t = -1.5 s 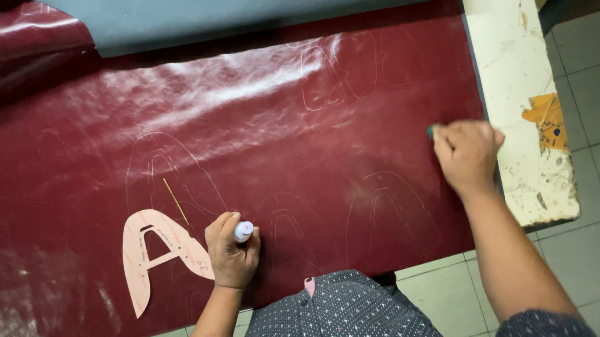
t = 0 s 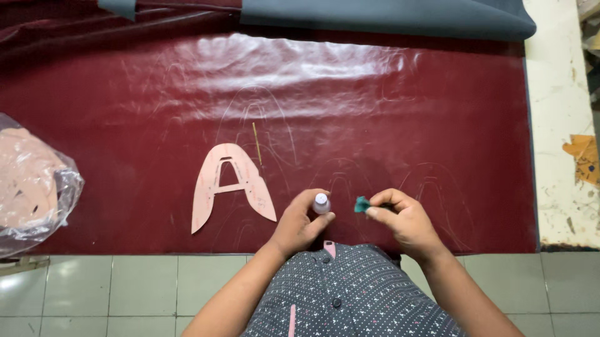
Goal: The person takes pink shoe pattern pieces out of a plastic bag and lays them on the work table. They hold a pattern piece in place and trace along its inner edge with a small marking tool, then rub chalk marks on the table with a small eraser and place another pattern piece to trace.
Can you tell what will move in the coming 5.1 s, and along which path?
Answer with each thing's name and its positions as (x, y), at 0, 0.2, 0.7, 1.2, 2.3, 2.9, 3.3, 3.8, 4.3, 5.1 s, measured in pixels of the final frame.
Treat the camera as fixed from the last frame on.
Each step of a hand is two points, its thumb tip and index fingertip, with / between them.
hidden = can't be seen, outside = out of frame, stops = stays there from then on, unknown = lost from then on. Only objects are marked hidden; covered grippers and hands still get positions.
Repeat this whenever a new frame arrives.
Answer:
small green wiping cloth: (363, 205) (346, 204) (428, 146) (417, 88) stops
small white bottle with red label: (321, 204) (328, 209) (283, 181) (193, 155) (175, 162) stops
thin yellow marking pen: (257, 144) (257, 144) (257, 144) (257, 144) (315, 161) hidden hidden hidden (389, 158) (397, 172)
pink A-shaped shoe pattern: (230, 187) (230, 187) (230, 187) (230, 187) (238, 199) (247, 195) (253, 201) (274, 167) (344, 141) (342, 145)
left hand: (330, 215)/(326, 194) (336, 228)/(339, 205) (296, 188)/(284, 168) (206, 150)/(184, 139) (233, 208)/(207, 184) (236, 212)/(215, 188) (243, 214)/(220, 188) (303, 185)/(303, 179) (300, 167)/(304, 142) (296, 163)/(307, 147)
right hand: (374, 207)/(372, 201) (360, 208)/(355, 199) (428, 149)/(425, 140) (344, 172)/(340, 158) (322, 171)/(321, 166) (260, 209)/(270, 191) (272, 196)/(268, 192) (313, 199)/(311, 197) (379, 160)/(389, 153) (383, 173)/(384, 161)

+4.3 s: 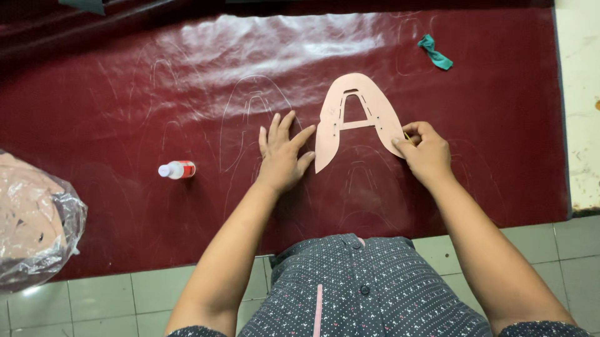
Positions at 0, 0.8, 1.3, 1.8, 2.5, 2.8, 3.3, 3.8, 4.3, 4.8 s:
thin yellow marking pen: (407, 137) (418, 151) (414, 153) (414, 153) (413, 156) (412, 156) (412, 156) (413, 156) (412, 149) (421, 145)
left hand: (311, 157)/(313, 130) (306, 154)/(317, 135) (313, 166)/(316, 137) (305, 158)/(316, 137) (312, 168)/(315, 138) (312, 169)/(314, 139) (314, 177)/(315, 138) (314, 178)/(315, 138) (314, 176)/(315, 137) (298, 207)/(297, 186)
right hand: (396, 140)/(405, 131) (401, 154)/(401, 140) (400, 155)/(402, 141) (400, 156)/(401, 142) (399, 157)/(401, 143) (400, 157)/(401, 143) (400, 157)/(401, 143) (400, 158)/(401, 144) (394, 156)/(400, 143) (397, 150)/(396, 143)

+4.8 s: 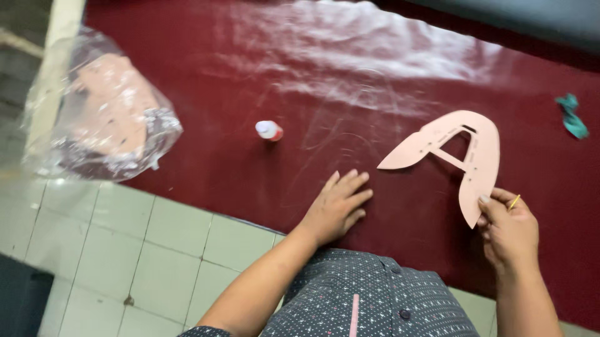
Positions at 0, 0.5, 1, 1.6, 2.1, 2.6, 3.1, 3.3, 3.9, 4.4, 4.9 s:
thin yellow marking pen: (514, 202) (409, 106) (409, 167) (403, 170) (398, 168) (392, 174) (426, 189) (440, 195) (487, 216) (454, 209) (366, 184)
pink A-shaped shoe pattern: (450, 159) (324, 66) (252, 49) stops
pink A-shaped shoe pattern: hidden hidden hidden hidden (145, 133) (181, 162) (315, 252) (368, 178) (415, 180) (395, 132) (333, 168)
clear plastic bag of pink patterns: (105, 108) (105, 108) (105, 108) (118, 114) (120, 119) (118, 126) (131, 135) stops
left hand: (361, 213)/(368, 193) (204, 190)/(202, 184) (145, 153)/(142, 137) (163, 124)/(141, 122) (138, 108)/(144, 113) (208, 188)/(189, 186) (270, 288)/(285, 275) (292, 186)/(304, 175) (370, 209)/(366, 179) (370, 191)/(374, 187) (307, 227)/(309, 222)
right hand: (483, 197)/(484, 190) (392, 114)/(391, 100) (393, 172)/(393, 166) (387, 178)/(394, 173) (383, 176)/(392, 172) (377, 183)/(387, 177) (355, 229)/(343, 210) (408, 199)/(404, 190) (464, 212)/(452, 202) (435, 206)/(420, 196) (349, 193)/(345, 188)

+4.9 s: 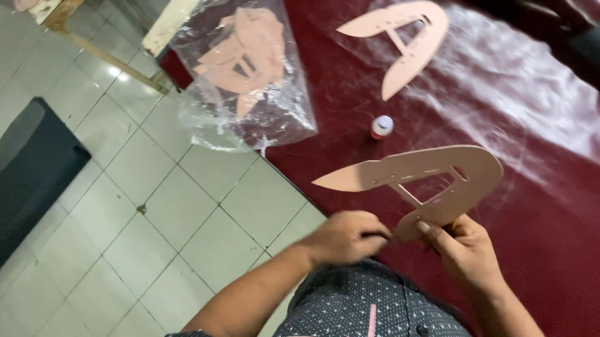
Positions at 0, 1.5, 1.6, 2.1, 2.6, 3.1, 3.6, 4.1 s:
thin yellow marking pen: (452, 227) hidden (315, 140) (392, 202) (471, 265) (552, 331) (574, 307) (567, 307)
pink A-shaped shoe pattern: (411, 192) (367, 30) stops
pink A-shaped shoe pattern: hidden (276, 127) (273, 134) (343, 169) (506, 202) (474, 272) (527, 238) (528, 242)
clear plastic bag of pink patterns: (246, 73) (249, 88) (248, 89) (269, 85) stops
left hand: (379, 240)/(381, 236) (301, 158)/(293, 138) (300, 167)/(291, 145) (346, 224)/(356, 210) (414, 225)/(436, 216) (482, 223)/(505, 213) (451, 225)/(472, 209) (455, 235)/(474, 220)
right hand: (429, 227)/(425, 220) (305, 174)/(296, 146) (304, 141)/(302, 107) (377, 19)/outside (508, 239)/(490, 226) (523, 306)/(518, 293) (558, 290)/(561, 283) (546, 298)/(560, 286)

